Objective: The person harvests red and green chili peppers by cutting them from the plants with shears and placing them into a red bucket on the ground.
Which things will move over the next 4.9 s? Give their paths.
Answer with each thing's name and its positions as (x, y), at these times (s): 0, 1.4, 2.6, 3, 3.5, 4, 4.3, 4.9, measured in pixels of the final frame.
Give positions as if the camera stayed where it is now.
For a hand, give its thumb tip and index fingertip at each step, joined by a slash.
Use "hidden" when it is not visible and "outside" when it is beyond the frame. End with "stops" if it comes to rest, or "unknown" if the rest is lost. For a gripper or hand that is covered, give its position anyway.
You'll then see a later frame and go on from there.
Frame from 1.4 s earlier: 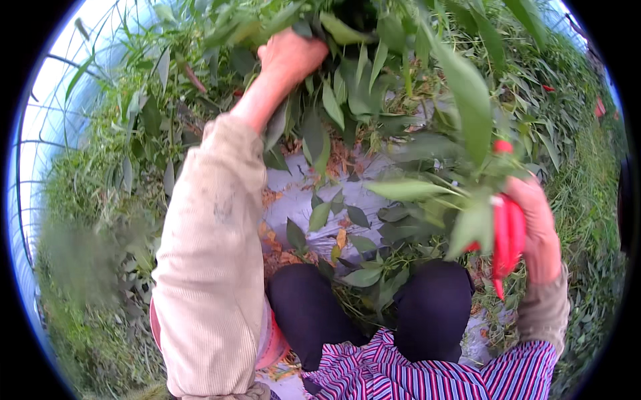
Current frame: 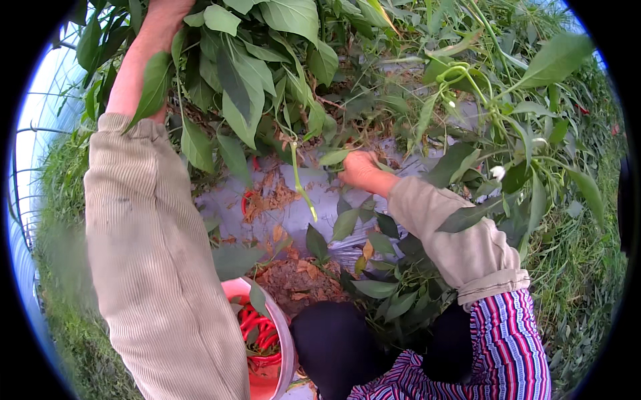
bunch of red chili peppers: hidden (466, 238) (437, 257) hidden hidden hidden hidden (468, 261)
leafy sprig with green chili: hidden hidden (427, 146) (427, 146) (399, 245) (421, 319) (436, 233) (378, 191)
leafy pepper plant branch: (240, 60) (476, 156) (481, 204) stops
left hand: outside (429, 94)/(459, 102) (364, 306)/(364, 282) (431, 157)/(446, 155) (397, 266)/(385, 270) (402, 362)/(412, 357) (433, 232)/(431, 230) (362, 152)/(364, 150)
right hand: (341, 175)/(344, 165) (450, 261)/(442, 219) (426, 247)/(418, 227) (406, 270)/(408, 253) (406, 270)/(401, 254) (402, 261)/(399, 255) (413, 270)/(406, 257) (459, 258)/(451, 231)

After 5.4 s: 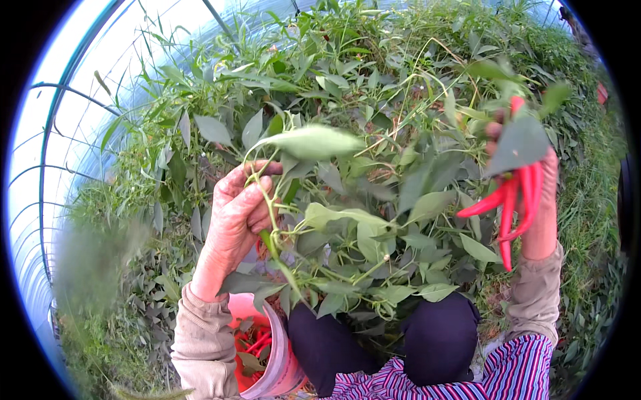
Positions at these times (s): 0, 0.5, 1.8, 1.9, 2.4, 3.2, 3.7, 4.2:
bunch of red chili peppers: (516, 195) (391, 227) (375, 240) (377, 244) (470, 229) (352, 233) (363, 251) (364, 261)
leafy sprig with green chili: (290, 205) (284, 218) (289, 208) (289, 209) (242, 201) (335, 135) (321, 170) (299, 162)
left hand: (263, 184)/(274, 169) (266, 208)/(275, 200) (262, 189)/(289, 180) (265, 190)/(290, 183) (238, 191)/(245, 202) (337, 165)/(343, 154) (356, 223)/(352, 182) (326, 194)/(323, 160)
right hand: (528, 133)/(491, 120) (363, 168)/(340, 166) (362, 182)/(344, 189) (361, 193)/(345, 198) (445, 197)/(431, 187) (332, 192)/(329, 174) (335, 218)/(325, 190) (328, 242)/(315, 219)

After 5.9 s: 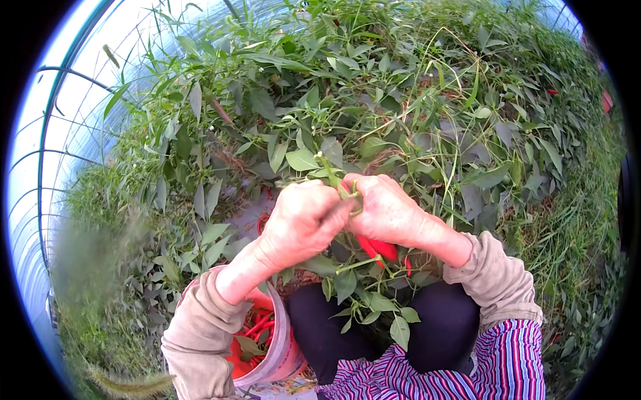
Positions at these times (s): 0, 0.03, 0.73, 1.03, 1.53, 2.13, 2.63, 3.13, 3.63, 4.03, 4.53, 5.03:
bunch of red chili peppers: (379, 246) (379, 246) (378, 237) (375, 240) (380, 212) (398, 194) hidden hidden hidden hidden hidden hidden
leafy pepper plant branch: (366, 275) (366, 275) (366, 275) (366, 275) (366, 275) (366, 275) (366, 275) (368, 238) (327, 257) stops
left hand: (350, 203)/(331, 210) (350, 201)/(330, 213) (352, 189)/(346, 182) (345, 194)/(336, 193) (321, 187)/(314, 159) (262, 258)/(258, 266) (165, 227)/(170, 234) (238, 132)/(234, 129) (254, 124)/(268, 134) (239, 158)/(220, 141) (251, 149)/(244, 136) (217, 121)/(203, 110)
right hand: (346, 216)/(345, 193) (347, 216)/(346, 191) (357, 193)/(364, 176) (353, 202)/(358, 182) (361, 198)/(363, 177) (384, 160)/(391, 148) (244, 323)/(232, 304) (354, 218)/(337, 199) (268, 119)/(281, 136) (251, 127)/(251, 138) (289, 225)/(305, 234) (307, 250)/(308, 245)

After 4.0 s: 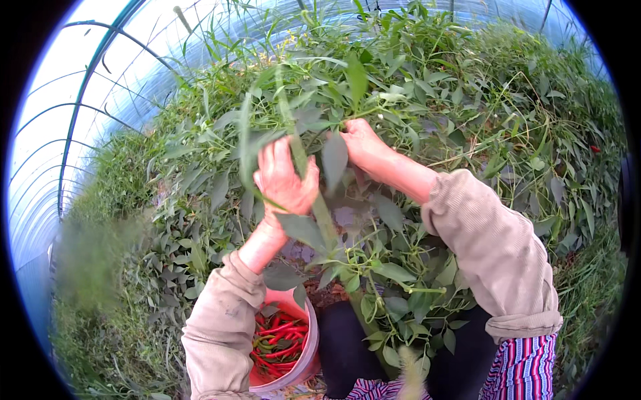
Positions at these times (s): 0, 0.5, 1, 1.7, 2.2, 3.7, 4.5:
bunch of red and green chili peppers: hidden hidden hidden (331, 154) (335, 183) (345, 174) (350, 178)
leafy pepper plant branch: (396, 280) (396, 280) (396, 280) (448, 251) (439, 255) (399, 278) (399, 278)
left hand: (310, 162)/(294, 139) (318, 154)/(314, 139) (290, 117)/(275, 102) (318, 152)/(310, 149) (318, 146)/(322, 156) (348, 109)/(356, 116) (333, 106)/(340, 105)
right hand: (328, 132)/(324, 144) (360, 245)/(373, 255) (356, 268)/(356, 263) (430, 246)/(430, 243) (410, 254)/(417, 245) (400, 166)/(402, 178) (342, 146)/(341, 142)

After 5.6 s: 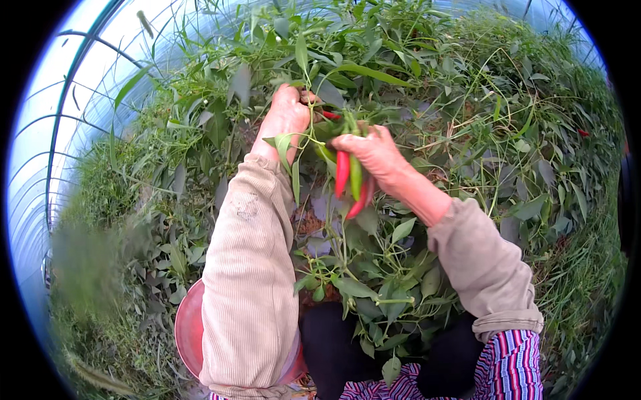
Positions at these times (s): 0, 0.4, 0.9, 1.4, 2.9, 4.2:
bunch of red and green chili peppers: (348, 172) (346, 185) (322, 196) hidden hidden hidden
leafy pepper plant branch: (371, 275) (371, 275) (371, 275) (371, 275) (435, 240) (429, 247)
left hand: (313, 104)/(316, 102) (300, 85)/(301, 93) (285, 99)/(287, 105) (278, 140)/(279, 145) (275, 100)/(278, 102) (278, 135)/(278, 133)
right hand: (336, 144)/(337, 135) (329, 151)/(321, 157) (332, 136)/(315, 150) (314, 256)/(317, 249) (398, 238)/(403, 234) (406, 230)/(408, 227)

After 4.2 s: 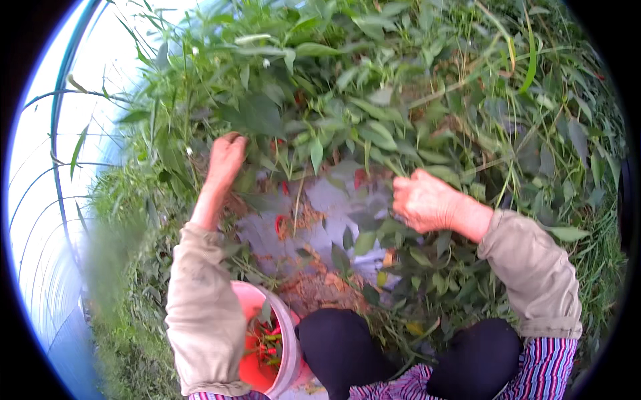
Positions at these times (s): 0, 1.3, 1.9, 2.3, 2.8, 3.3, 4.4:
leafy pepper plant branch: (436, 240) (394, 191) (392, 256) (397, 263) (378, 274) (344, 281) hidden
long grass weed stalk: (491, 65) (491, 65) (491, 65) (470, 127) (440, 141) (453, 270) (439, 182)
left hand: (243, 138)/(246, 134) (364, 90)/(361, 90) (347, 204)/(368, 187) (360, 198)/(385, 170) (352, 263)/(358, 256) (310, 266)/(320, 259) (341, 223)/(358, 217)
right hand: (410, 216)/(413, 213) (395, 277)/(394, 268) (429, 194)/(437, 163) (437, 223)/(433, 199) (426, 235)/(428, 204) (545, 237)/(536, 226) (518, 239)/(516, 236)

